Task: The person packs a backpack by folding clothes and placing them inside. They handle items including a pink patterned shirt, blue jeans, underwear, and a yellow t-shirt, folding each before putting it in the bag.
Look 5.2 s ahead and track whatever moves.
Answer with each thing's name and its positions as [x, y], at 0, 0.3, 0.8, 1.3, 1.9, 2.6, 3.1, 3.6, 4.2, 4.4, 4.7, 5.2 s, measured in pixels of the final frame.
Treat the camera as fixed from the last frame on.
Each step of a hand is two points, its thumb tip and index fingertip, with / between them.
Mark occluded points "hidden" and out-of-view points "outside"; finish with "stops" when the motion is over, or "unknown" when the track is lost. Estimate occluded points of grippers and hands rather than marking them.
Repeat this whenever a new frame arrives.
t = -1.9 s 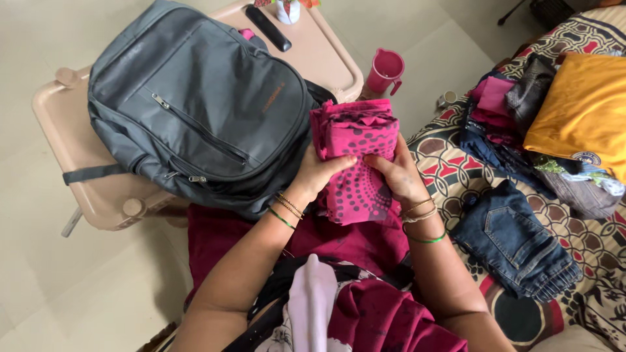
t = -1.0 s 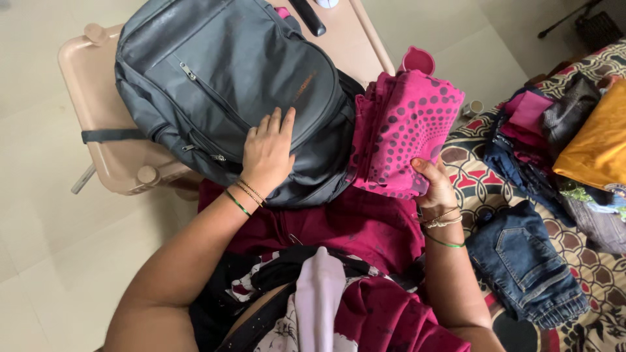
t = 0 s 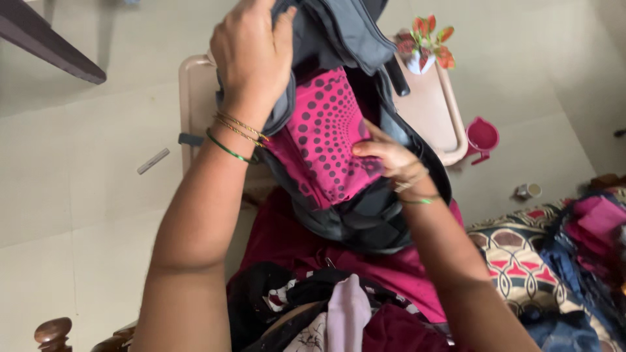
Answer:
pink patterned shirt: [323, 137] [313, 162] hidden hidden hidden [314, 129] stops
blue jeans: [558, 330] [558, 330] [558, 330] [558, 330] [558, 330] [558, 330] [558, 330] [558, 330] [558, 330] [558, 330] [558, 330] outside
left hand: [290, 10]/[276, 4] [305, 44]/outside [316, 68]/[328, 20] [323, 72]/[336, 23] [350, 58]/[356, 17] [300, 9]/outside [320, 28]/outside [426, 173]/[435, 135] outside outside outside outside
right hand: [353, 150]/[342, 122] [316, 144]/[317, 120] [300, 133]/[304, 102] [318, 124]/[323, 102] [304, 124]/[299, 112] [329, 97]/[340, 72] [338, 110]/[355, 85] [397, 187]/[396, 167] [532, 252]/[541, 239] [547, 258]/[556, 246] [555, 263]/[568, 251] [548, 313]/[607, 327]

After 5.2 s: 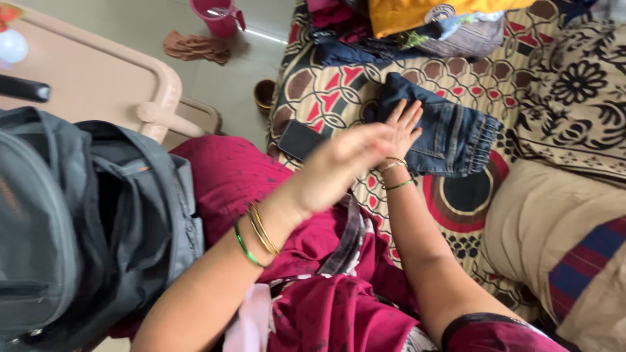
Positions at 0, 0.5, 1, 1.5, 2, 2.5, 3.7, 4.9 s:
blue jeans: [440, 129] [457, 103] [281, 149] [240, 167] [231, 156] [250, 74] [23, 122] outside
left hand: [382, 151]/[397, 136] [311, 129]/[324, 128] [234, 119]/[285, 126] [236, 176]/[208, 127] [279, 215]/[225, 131] [110, 228]/[80, 196] outside outside
right hand: [377, 124]/[408, 95] [476, 101]/[476, 82] [313, 215]/[268, 188] [256, 186]/[253, 127] [260, 143]/[247, 138] [291, 95]/[267, 86] [81, 173]/[78, 134] outside

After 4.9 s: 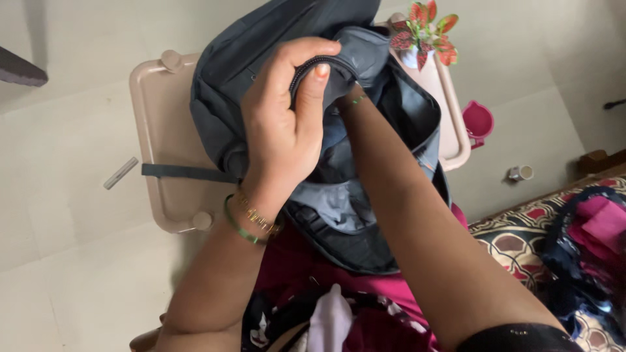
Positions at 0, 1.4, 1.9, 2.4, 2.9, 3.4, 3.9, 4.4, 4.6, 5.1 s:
gray backpack: [313, 127] [360, 166] stops
navy blue underwear: [572, 308] [567, 293] [537, 247] [517, 211] [567, 273] [441, 276] [467, 261] [447, 265] stops
left hand: [325, 65]/[332, 57] [537, 320]/[546, 287] [528, 261]/[519, 225] [549, 208]/[510, 204] [573, 249]/[610, 252] [418, 292]/[431, 287] [446, 253]/[443, 226] [446, 261]/[458, 242] [474, 291]/[483, 260] [468, 303]/[472, 253]
right hand: [300, 61]/[308, 33] [567, 307]/[594, 307] [583, 282]/[589, 258] [543, 248]/[571, 215] [622, 309]/outside [477, 345]/[476, 316] [511, 299]/[512, 297] [492, 294]/[493, 303] [495, 294]/[498, 297] [495, 326]/[496, 315]

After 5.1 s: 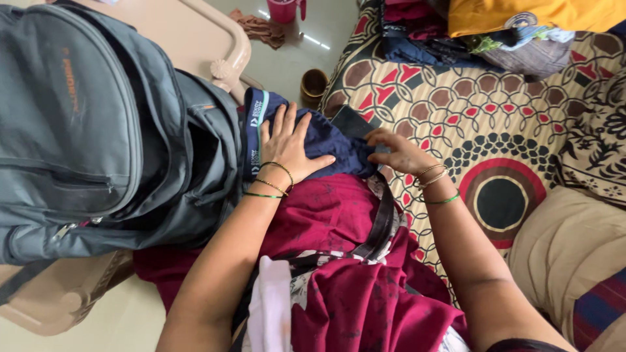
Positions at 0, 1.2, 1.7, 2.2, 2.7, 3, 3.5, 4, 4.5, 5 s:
gray backpack: [103, 137] [103, 137] [103, 137] [103, 137] [103, 137] [103, 137] [103, 137] [103, 137] [103, 137] [25, 137]
navy blue underwear: [309, 142] [303, 139] [300, 143] [305, 136] [278, 69] [269, 144] [264, 113] [281, 146] [268, 145] [271, 148]
left hand: [331, 161]/[307, 114] [313, 160]/[298, 116] [319, 167]/[293, 111] [318, 158]/[289, 98] [266, 50]/[258, 52] [248, 144]/[247, 135] [285, 152]/[250, 115] [294, 180]/[286, 142] [268, 140]/[254, 123] [230, 142]/[209, 118]
right hand: [373, 157]/[369, 147] [299, 169]/[298, 126] [352, 162]/[360, 148] [358, 132]/[358, 123] [322, 142]/[312, 153] [316, 190]/[302, 195] [289, 162]/[284, 123] [308, 174]/[296, 164] [274, 169]/[265, 125] [289, 169]/[264, 128]

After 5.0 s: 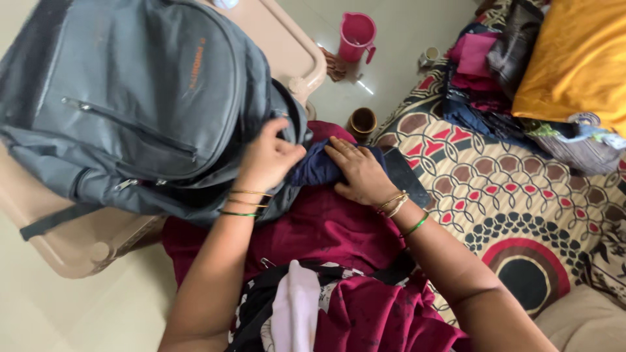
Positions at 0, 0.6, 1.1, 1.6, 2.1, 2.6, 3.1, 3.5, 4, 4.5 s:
gray backpack: [147, 108] [167, 112] [164, 114] [181, 118] [178, 112] [179, 123] stops
navy blue underwear: [328, 164] [379, 64] [317, 58] [217, 101] hidden hidden hidden hidden hidden hidden
yellow t-shirt: [577, 64] [577, 64] [577, 64] [577, 64] [577, 64] [577, 64] [577, 64] outside outside outside
left hand: [297, 151]/[282, 127] [219, 132]/[156, 89] [139, 123]/[121, 81] [156, 134]/[135, 84] [215, 156]/[208, 117] [336, 153]/[322, 95] [434, 167]/[435, 104] [479, 103]/[467, 80] [585, 68]/[599, 26] [571, 62]/outside
right hand: [339, 187]/[327, 145] [384, 75]/[367, 60] [320, 74]/[306, 55] [207, 147]/[186, 138] [234, 171]/[218, 160] [355, 139]/[353, 120] [509, 103]/[513, 106] [540, 90]/[530, 85] [616, 118]/[583, 77] outside

